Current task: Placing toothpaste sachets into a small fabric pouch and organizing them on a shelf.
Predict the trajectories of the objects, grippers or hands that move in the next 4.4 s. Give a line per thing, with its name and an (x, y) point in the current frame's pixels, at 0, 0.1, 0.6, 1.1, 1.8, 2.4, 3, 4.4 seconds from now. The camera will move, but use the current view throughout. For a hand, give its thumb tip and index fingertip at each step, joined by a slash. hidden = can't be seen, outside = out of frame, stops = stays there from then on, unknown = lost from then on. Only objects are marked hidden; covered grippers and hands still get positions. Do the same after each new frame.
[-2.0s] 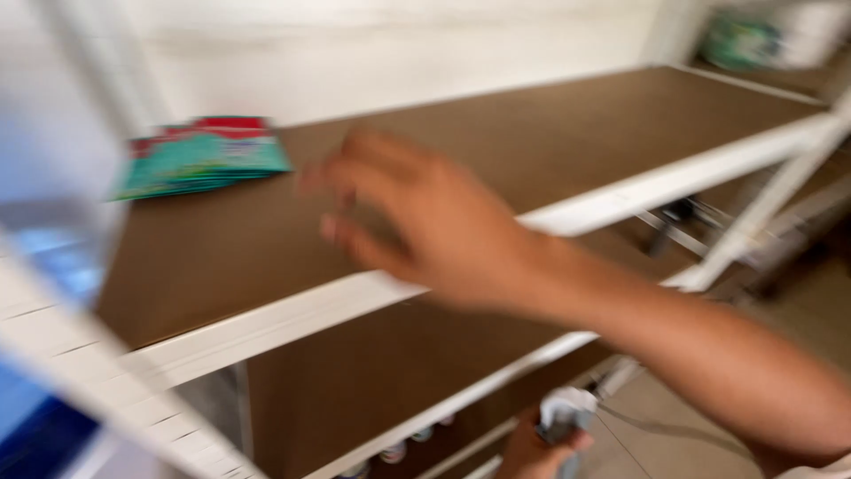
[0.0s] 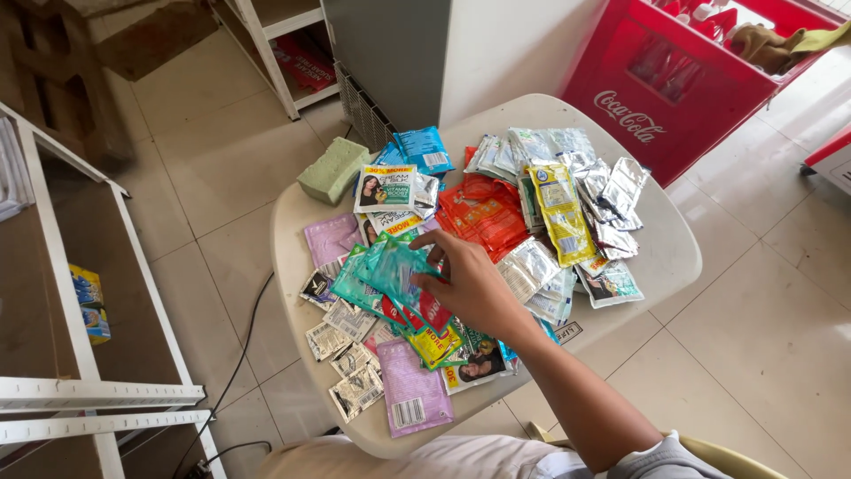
green and red Colgate sachet: (407, 281) (409, 284) (330, 384) outside outside outside outside outside
right hand: (418, 279)/(417, 243) (417, 282)/(412, 256) (355, 363)/(318, 323) outside outside outside outside outside

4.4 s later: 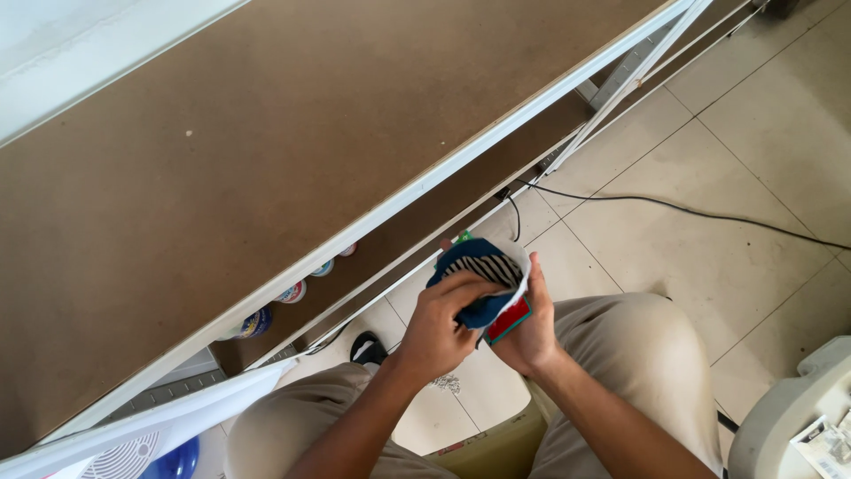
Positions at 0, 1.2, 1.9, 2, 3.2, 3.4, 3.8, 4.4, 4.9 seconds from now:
green and red Colgate sachet: (504, 311) (509, 301) (510, 283) (500, 292) (492, 311) (497, 304) (503, 304) (501, 295) (507, 289)
blue, white and grey striped fabric pouch: (481, 277) (487, 284) (479, 309) (458, 286) (453, 254) (455, 253) (464, 262) (455, 285) (474, 304)
left hand: (484, 308)/(503, 293) (476, 318)/(497, 299) (497, 308)/(491, 299) (474, 276)/(463, 261) (458, 300)/(470, 264) (452, 299)/(462, 261) (453, 310)/(472, 271) (475, 273)/(463, 269) (489, 287)/(475, 287)
right hand: (545, 246)/(467, 252) (548, 259)/(488, 242) (524, 293)/(484, 244) (520, 303)/(476, 258) (514, 300)/(480, 293) (522, 297)/(479, 281) (531, 294)/(495, 287) (532, 294)/(488, 266) (523, 304)/(485, 241)

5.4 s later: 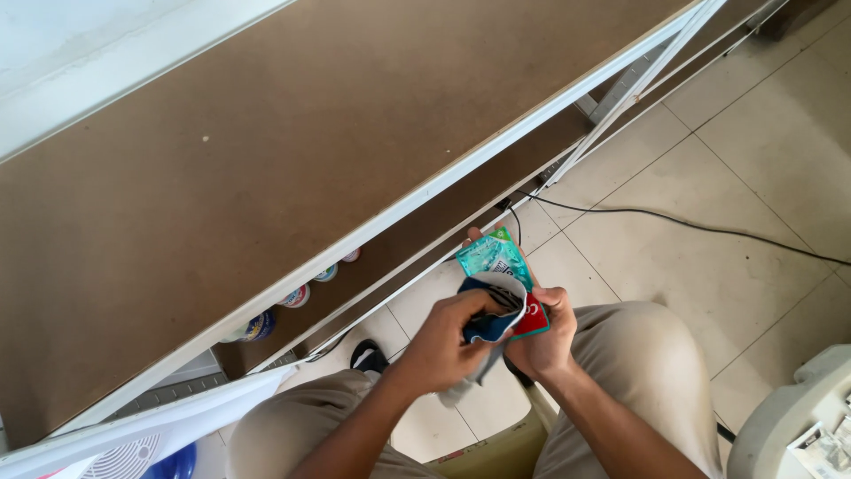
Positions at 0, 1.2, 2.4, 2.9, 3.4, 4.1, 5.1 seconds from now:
green and red Colgate sachet: (503, 273) (482, 260) (496, 304) (465, 252) (481, 258) (500, 312) (487, 311)
blue, white and grey striped fabric pouch: (489, 311) (495, 303) (422, 254) (428, 237) (501, 301) (469, 300) (452, 260)
left hand: (498, 329)/(499, 317) (484, 325)/(506, 318) (428, 256)/(426, 245) (456, 270)/(443, 251) (507, 340)/(510, 313) (488, 293)/(481, 280) (420, 294)/(455, 279)
right hand: (538, 291)/(504, 265) (556, 258)/(484, 232) (529, 305)/(484, 289) (531, 263)/(513, 245) (536, 247)/(482, 251) (516, 281)/(486, 282) (524, 258)/(470, 276)

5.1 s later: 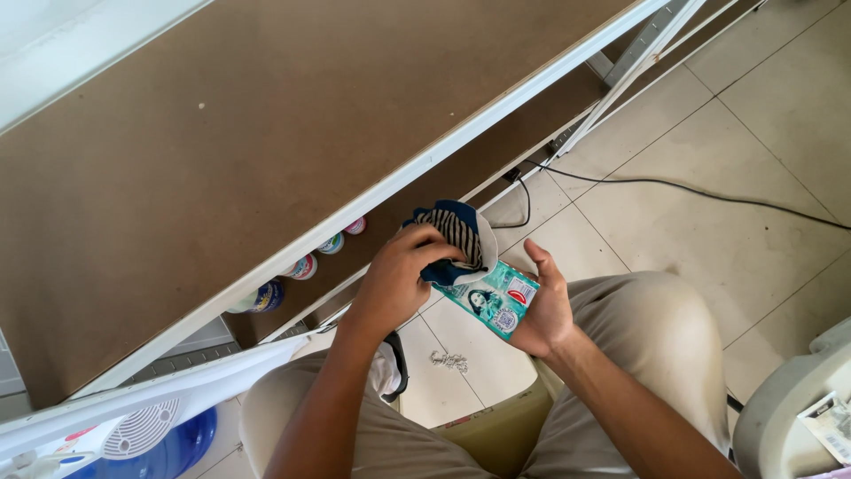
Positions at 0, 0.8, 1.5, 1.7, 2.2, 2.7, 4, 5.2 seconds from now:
green and red Colgate sachet: (491, 294) (498, 311) (505, 299) (501, 329) (500, 328) (494, 320) (506, 312) (508, 246)
blue, white and grey striped fabric pouch: (455, 241) (476, 259) (463, 255) (485, 272) (490, 275) (482, 269) (483, 259) (510, 290)
left hand: (422, 276)/(458, 260) (456, 293)/(491, 275) (434, 287)/(474, 279) (453, 300)/(500, 294) (462, 302)/(502, 298) (453, 300)/(496, 287) (469, 294)/(508, 277) (493, 316)/(521, 309)
right hand: (530, 239)/(473, 258) (513, 255)/(490, 264) (508, 252)/(484, 261) (508, 257)/(485, 264) (505, 261)/(482, 271) (505, 263)/(475, 274) (528, 252)/(488, 239) (573, 250)/(517, 211)

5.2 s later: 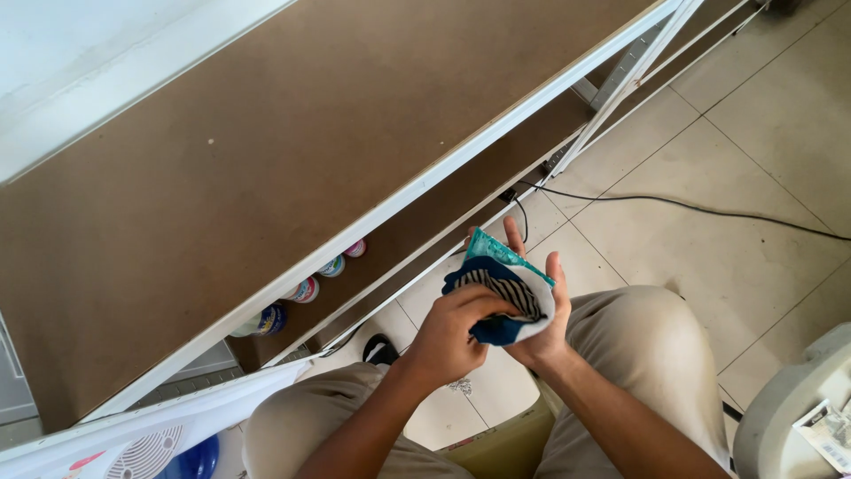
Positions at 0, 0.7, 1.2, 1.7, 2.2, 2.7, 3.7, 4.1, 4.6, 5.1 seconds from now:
green and red Colgate sachet: (497, 255) (521, 299) (514, 298) (504, 298) (454, 262) (460, 260) (489, 300) (462, 328) (495, 283) (490, 298)
blue, white and grey striped fabric pouch: (501, 298) (479, 274) (471, 265) (460, 255) (493, 291) (494, 291) (444, 242) (442, 264) (436, 251) (445, 253)
left hand: (486, 325)/(512, 316) (481, 309)/(494, 282) (468, 303)/(481, 274) (462, 289)/(471, 258) (503, 315)/(520, 297) (504, 317)/(519, 298) (449, 270)/(452, 243) (481, 268)/(452, 252) (463, 256)/(452, 249) (465, 253)/(452, 250)
right hand: (559, 256)/(505, 221) (545, 270)/(496, 245) (541, 270)/(507, 271) (541, 254)/(486, 264) (517, 258)/(477, 267) (518, 257)/(482, 267) (511, 266)/(478, 270) (458, 296)/(452, 261) (494, 285)/(498, 269) (500, 284)/(478, 289)

